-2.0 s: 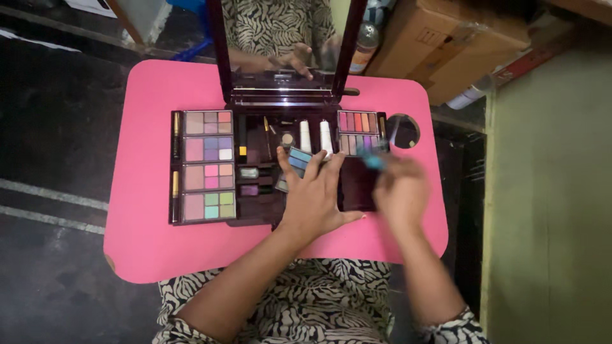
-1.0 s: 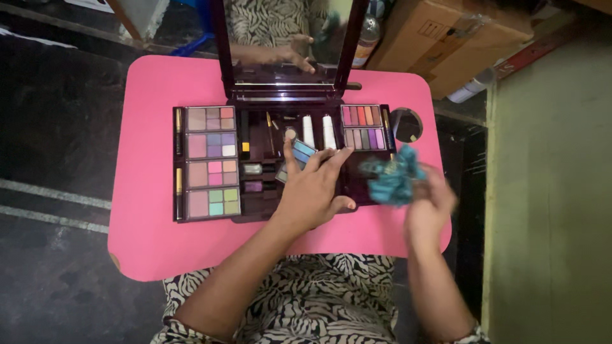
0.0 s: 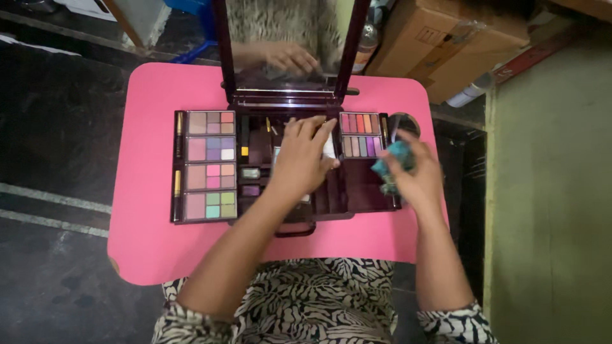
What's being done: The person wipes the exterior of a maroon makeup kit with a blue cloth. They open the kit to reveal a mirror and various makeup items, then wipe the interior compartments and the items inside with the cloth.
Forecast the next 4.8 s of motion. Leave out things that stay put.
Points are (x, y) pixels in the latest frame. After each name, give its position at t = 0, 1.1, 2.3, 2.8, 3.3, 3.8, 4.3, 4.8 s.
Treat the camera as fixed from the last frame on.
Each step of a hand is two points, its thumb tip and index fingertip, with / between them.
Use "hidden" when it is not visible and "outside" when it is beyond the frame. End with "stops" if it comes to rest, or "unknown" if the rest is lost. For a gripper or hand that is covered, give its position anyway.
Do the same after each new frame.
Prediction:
teal blue cloth: (393, 164) (396, 166) (379, 168) (419, 150) (354, 126) (339, 113) (328, 136) (328, 141)
purple and grey eyeshadow palette: (361, 146) (289, 134) (308, 137) stops
pink and red eyeshadow palette: (360, 123) (360, 123) (361, 123) (303, 123) (301, 131) stops
left hand: (339, 167)/(335, 123) (268, 151)/(284, 133) (345, 117)/(363, 130) (285, 138)/(304, 119) (371, 213)/(335, 152) (368, 222)/(335, 153) (366, 220)/(332, 147) (366, 220)/(341, 155)
right hand: (382, 161)/(399, 134) (393, 168)/(403, 138) (372, 168)/(389, 142) (419, 155)/(434, 127) (358, 143)/(356, 123) (354, 128)/(351, 120) (358, 154)/(346, 147) (352, 155)/(346, 148)

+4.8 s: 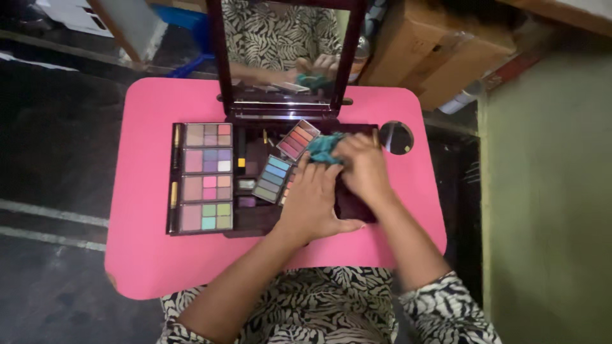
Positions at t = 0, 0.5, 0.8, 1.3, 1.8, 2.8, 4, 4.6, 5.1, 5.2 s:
teal blue cloth: (325, 149) (368, 155) (361, 168) (406, 192) (379, 195) (401, 190) (389, 203) (390, 213) (385, 224) (386, 224)
purple and grey eyeshadow palette: (303, 146) (303, 146) (303, 146) (303, 146) (303, 146) (318, 137) (360, 207) stops
pink and red eyeshadow palette: (298, 140) (298, 140) (298, 140) (326, 118) (369, 134) (359, 134) stops
peach and orange eyeshadow palette: (286, 193) (286, 193) (286, 193) (286, 193) (286, 193) (286, 193) (298, 188) (374, 178) (363, 182) (362, 182)
left hand: (364, 227)/(337, 163) (367, 229)/(340, 165) (364, 219)/(337, 159) (320, 142)/(313, 98) (357, 143)/(363, 129) (318, 157)/(314, 131) (289, 215)/(305, 165) (354, 182)/(362, 162) (348, 176)/(341, 164) (346, 176)/(340, 166)
right hand: (349, 162)/(343, 156) (379, 159)/(372, 147) (380, 171)/(371, 161) (396, 169)/(393, 167) (377, 179)/(389, 168) (410, 167)/(407, 166) (379, 184)/(391, 168) (385, 176)/(392, 169) (375, 192)/(390, 177) (374, 192)/(388, 172)

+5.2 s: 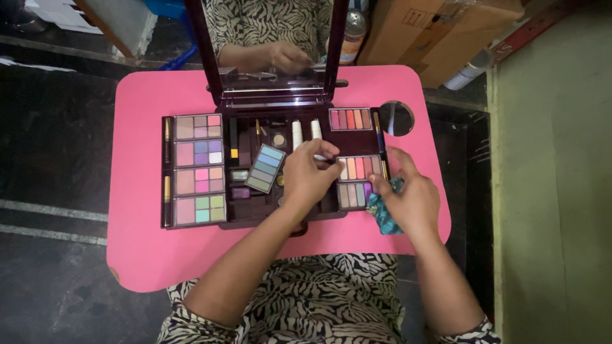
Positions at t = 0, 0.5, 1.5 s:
teal blue cloth: (384, 210) (392, 206) (395, 202)
left hand: (341, 164)/(334, 154) (346, 168)/(342, 153) (350, 179)/(352, 154)

